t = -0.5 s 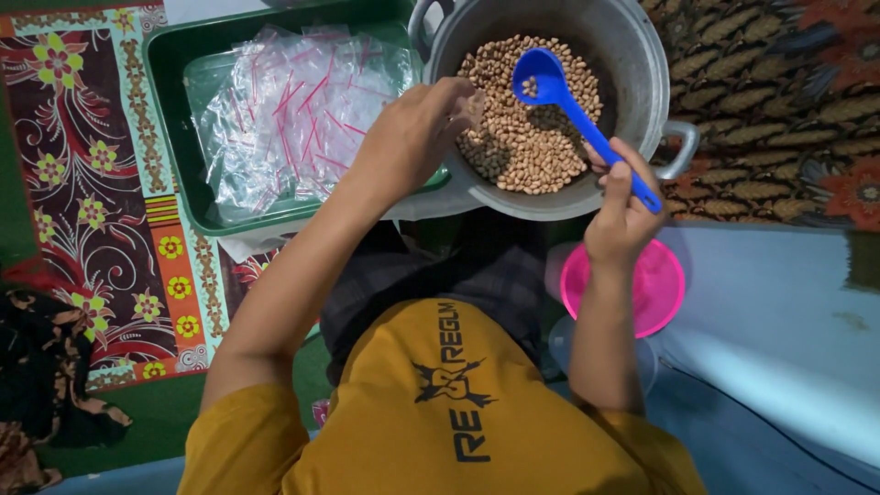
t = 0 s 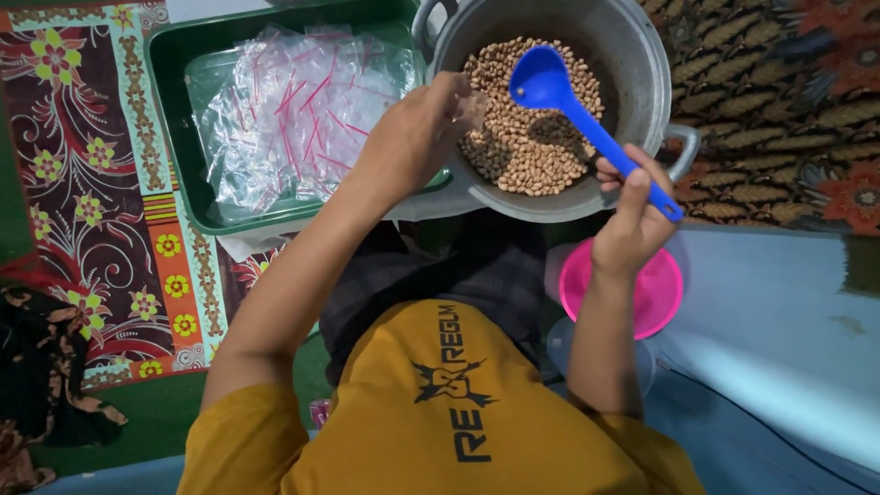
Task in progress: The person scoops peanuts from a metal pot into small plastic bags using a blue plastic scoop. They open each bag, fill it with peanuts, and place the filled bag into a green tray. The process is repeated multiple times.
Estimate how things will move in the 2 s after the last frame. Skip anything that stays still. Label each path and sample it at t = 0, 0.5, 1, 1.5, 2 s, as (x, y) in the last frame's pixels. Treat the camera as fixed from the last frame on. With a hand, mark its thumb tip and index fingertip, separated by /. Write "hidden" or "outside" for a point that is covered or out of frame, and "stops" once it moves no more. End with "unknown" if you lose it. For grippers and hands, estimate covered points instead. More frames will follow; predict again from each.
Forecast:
blue plastic scoop: (577, 117) (584, 106) (616, 175) (553, 276) (528, 259)
small clear zip bag with peanuts: (469, 110) (470, 104) (475, 89) (494, 266) (475, 239)
left hand: (467, 124)/(463, 98) (465, 108)/(468, 93) (446, 56)/(429, 80) (469, 270)/(476, 253) (247, 226)/(240, 207)
right hand: (639, 173)/(630, 151) (627, 213)/(633, 176) (727, 252)/(692, 217) (530, 245)/(533, 223) (493, 224)/(495, 223)

